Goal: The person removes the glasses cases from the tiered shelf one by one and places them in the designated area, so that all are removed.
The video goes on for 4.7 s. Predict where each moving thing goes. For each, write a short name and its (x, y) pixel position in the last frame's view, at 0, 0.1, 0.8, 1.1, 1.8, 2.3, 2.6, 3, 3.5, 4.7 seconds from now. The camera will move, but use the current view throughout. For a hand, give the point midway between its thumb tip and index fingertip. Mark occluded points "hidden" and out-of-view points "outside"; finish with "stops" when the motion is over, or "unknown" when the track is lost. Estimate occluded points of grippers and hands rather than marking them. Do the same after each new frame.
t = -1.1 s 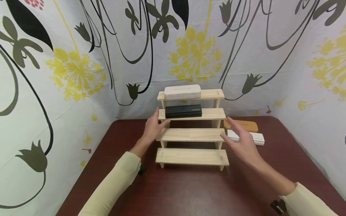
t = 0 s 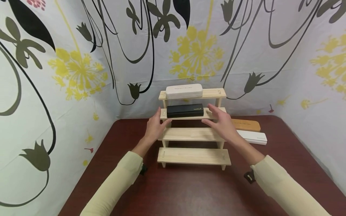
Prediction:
black glasses case: (185, 110) (185, 110) (185, 110) (185, 111) (184, 111) (183, 112) (184, 112) (183, 112) (183, 112) (188, 117)
right hand: (208, 112) (207, 112) (202, 109) (202, 108) (202, 109) (200, 110) (201, 110) (201, 112) (200, 112) (206, 116)

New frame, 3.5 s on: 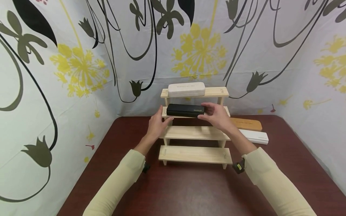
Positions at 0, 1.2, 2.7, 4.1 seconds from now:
black glasses case: (185, 110) (191, 115) (208, 129) (236, 137)
right hand: (203, 110) (209, 114) (229, 127) (260, 138)

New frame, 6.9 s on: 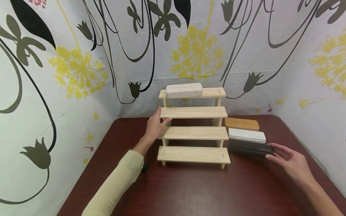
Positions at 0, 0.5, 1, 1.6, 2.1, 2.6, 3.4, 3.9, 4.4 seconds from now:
black glasses case: (250, 149) (250, 148) (250, 147) (249, 146) (249, 146) (248, 145) (249, 145) (263, 145) (263, 145)
right hand: (271, 150) (270, 151) (268, 150) (269, 147) (269, 146) (270, 146) (270, 145) (270, 142) (265, 124)

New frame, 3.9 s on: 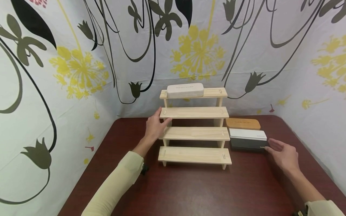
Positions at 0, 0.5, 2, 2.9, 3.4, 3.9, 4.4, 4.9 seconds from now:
left hand: (169, 112) (167, 112) (168, 95) stops
right hand: (272, 142) (267, 125) (210, 94) (202, 89) stops

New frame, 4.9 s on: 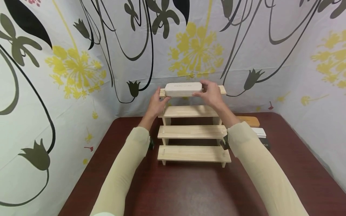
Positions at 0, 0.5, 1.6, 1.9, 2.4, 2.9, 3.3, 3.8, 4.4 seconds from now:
rounded off-white glasses case: (183, 89) (183, 90) (184, 92) (185, 94) (189, 96) (197, 100) (204, 106) (211, 117) (227, 127)
right hand: (200, 87) (199, 88) (200, 90) (201, 93) (206, 95) (215, 99) (223, 106) (231, 116) (248, 128)

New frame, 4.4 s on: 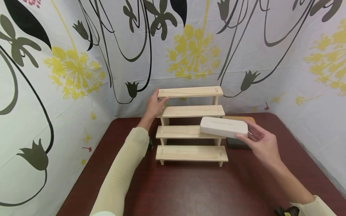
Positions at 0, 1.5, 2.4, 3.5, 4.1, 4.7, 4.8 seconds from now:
rounded off-white glasses case: (224, 127) (251, 142) (252, 150) (251, 154) stops
right hand: (244, 128) (273, 143) (274, 150) (270, 153) stops

